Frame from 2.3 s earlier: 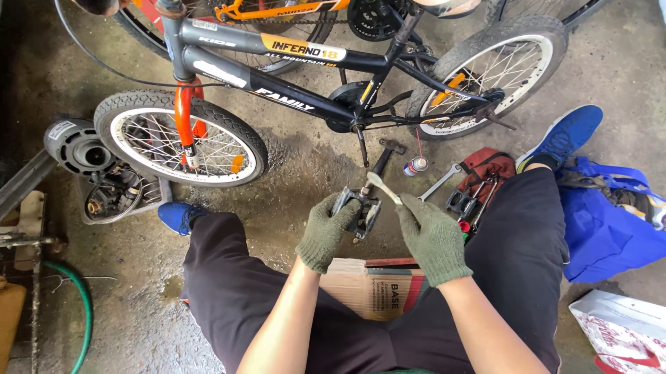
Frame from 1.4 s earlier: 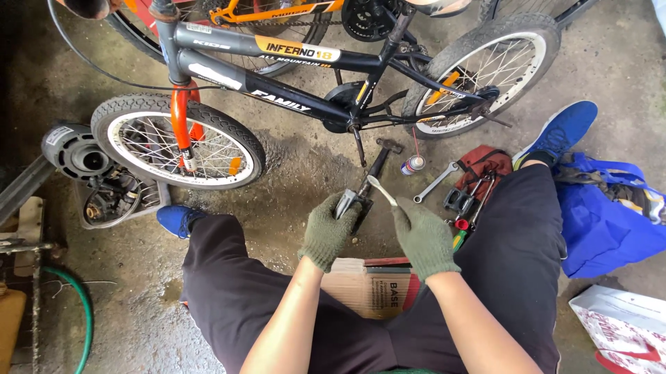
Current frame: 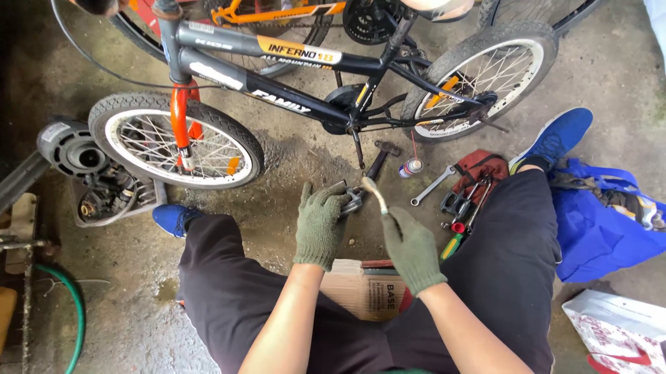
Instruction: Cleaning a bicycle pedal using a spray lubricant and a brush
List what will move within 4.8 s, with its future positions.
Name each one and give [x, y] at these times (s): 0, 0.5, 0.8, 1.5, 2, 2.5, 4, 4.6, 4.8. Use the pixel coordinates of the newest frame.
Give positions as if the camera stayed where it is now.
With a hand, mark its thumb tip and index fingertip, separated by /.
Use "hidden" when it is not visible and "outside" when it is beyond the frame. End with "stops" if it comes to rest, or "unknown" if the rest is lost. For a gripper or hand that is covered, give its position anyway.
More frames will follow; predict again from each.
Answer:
gray and black bicycle pedal: [350, 202] [349, 201] [342, 200] [347, 207] [351, 220] [350, 215] [350, 219] [357, 229] [351, 223]
white and teal toothbrush: [380, 201] [373, 205] [390, 199] [390, 193] [395, 188] [386, 196] [384, 196] [402, 189] [383, 208]
left hand: [350, 209]/[350, 200] [351, 207]/[350, 200] [347, 201]/[342, 195] [348, 198]/[339, 193] [344, 197]/[345, 189] [337, 197]/[347, 184] [337, 201]/[352, 194] [344, 206]/[353, 189] [342, 199]/[341, 185]
right hand: [380, 219]/[386, 209] [377, 220]/[382, 213] [393, 216]/[395, 209] [395, 208]/[398, 198] [398, 203]/[401, 191] [392, 209]/[390, 198] [387, 208]/[393, 197] [402, 209]/[404, 201] [388, 219]/[388, 206]

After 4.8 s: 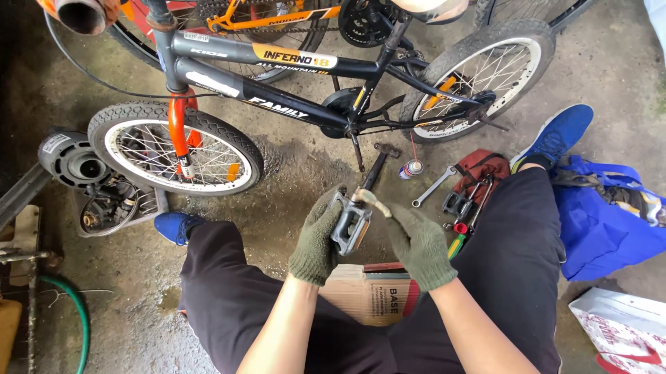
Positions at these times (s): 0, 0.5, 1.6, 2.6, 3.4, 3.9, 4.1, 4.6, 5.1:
white and teal toothbrush: [382, 209] [385, 201] [395, 200] [390, 192] [393, 199] [395, 192] [382, 207] [381, 206] [386, 204]
left hand: [340, 201]/[339, 187] [343, 203]/[341, 191] [349, 199]/[346, 190] [354, 213]/[355, 188] [341, 209]/[361, 201] [339, 207]/[358, 200] [337, 203]/[357, 195] [337, 211]/[355, 200] [339, 213]/[357, 198]
right hand: [387, 220]/[387, 207] [394, 215]/[394, 202] [389, 226]/[395, 208] [387, 212]/[383, 204] [399, 213]/[400, 200] [403, 209]/[405, 194] [389, 218]/[389, 202] [389, 220]/[389, 206] [395, 217]/[393, 201]

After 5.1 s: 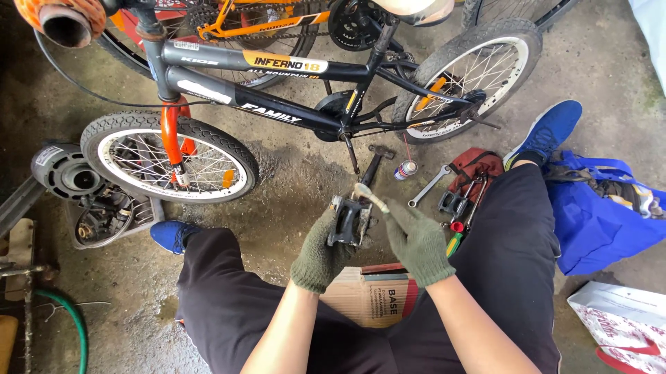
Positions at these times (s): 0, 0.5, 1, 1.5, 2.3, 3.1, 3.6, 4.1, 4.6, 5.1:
white and teal toothbrush: [380, 205] [381, 201] [381, 203] [376, 205] [375, 214] [377, 213] [380, 211] [391, 212] [383, 212] [381, 210]
left hand: [333, 215]/[351, 199] [334, 208]/[356, 198] [335, 214]/[350, 200] [337, 216]/[338, 198] [372, 230]/[357, 190] [367, 226]/[364, 193] [369, 230]/[365, 197] [367, 226]/[360, 191] [369, 230]/[369, 192] [369, 236]/[367, 198]
right hand: [389, 218]/[386, 201] [393, 214]/[390, 199] [390, 214]/[388, 203] [382, 216]/[381, 207] [386, 225]/[378, 227] [386, 226]/[377, 226] [395, 228]/[384, 221] [401, 222]/[397, 214] [393, 228]/[382, 224] [394, 224]/[389, 215]

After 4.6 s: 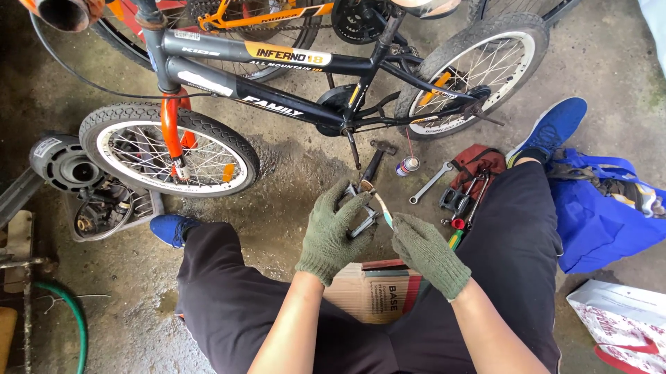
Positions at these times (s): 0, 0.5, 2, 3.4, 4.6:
gray and black bicycle pedal: [359, 212] [358, 216] [379, 180] [372, 170] [373, 174]
white and teal toothbrush: [385, 212] [383, 210] [399, 186] [416, 178] [410, 184]
left hand: [371, 230]/[371, 192] [371, 236]/[369, 198] [391, 200]/[397, 155] [385, 187]/[385, 143] [386, 186]/[385, 148]
right hand: [395, 228]/[384, 224] [396, 224]/[391, 215] [407, 191]/[398, 180] [428, 189]/[419, 171] [419, 195]/[412, 190]

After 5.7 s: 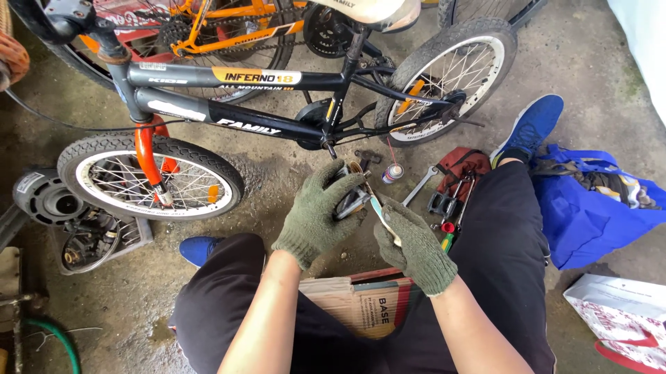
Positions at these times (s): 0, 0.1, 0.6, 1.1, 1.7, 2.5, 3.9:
gray and black bicycle pedal: [349, 197] [348, 196] [346, 198] [349, 196] [352, 196] [336, 187] [350, 195]
left hand: [358, 216]/[362, 174] [360, 219]/[361, 174] [359, 217]/[361, 177] [356, 217]/[360, 176] [362, 219]/[363, 179] [343, 210]/[342, 163] [360, 212]/[362, 176]
right hand: [385, 217]/[379, 207] [388, 217]/[381, 206] [394, 214]/[384, 201] [393, 213]/[381, 204] [394, 209]/[383, 210] [401, 212]/[381, 195] [403, 214]/[392, 208]

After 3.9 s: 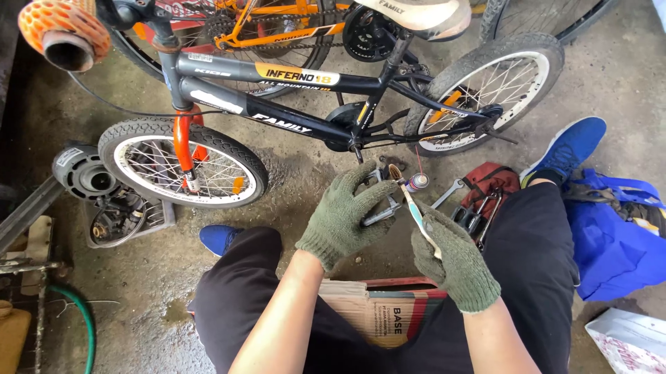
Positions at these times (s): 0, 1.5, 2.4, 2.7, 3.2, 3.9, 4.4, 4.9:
gray and black bicycle pedal: [380, 201] [371, 201] [365, 199] [359, 192] [366, 195] [368, 199] [362, 200] [373, 208]
white and teal toothbrush: [414, 209] [419, 196] [417, 199] [389, 212] [401, 207] [415, 194] [402, 198] [409, 196]
left hand: [388, 218]/[395, 182] [387, 225]/[387, 180] [376, 224]/[376, 176] [379, 207]/[368, 165] [376, 215]/[376, 170] [378, 223]/[379, 175] [358, 192]/[364, 164] [356, 195]/[377, 178]
right hand: [431, 225]/[420, 218] [423, 221]/[424, 191] [416, 226]/[415, 199] [389, 231]/[389, 218] [405, 230]/[404, 210] [414, 225]/[410, 203] [406, 222]/[406, 198] [415, 213]/[411, 189]

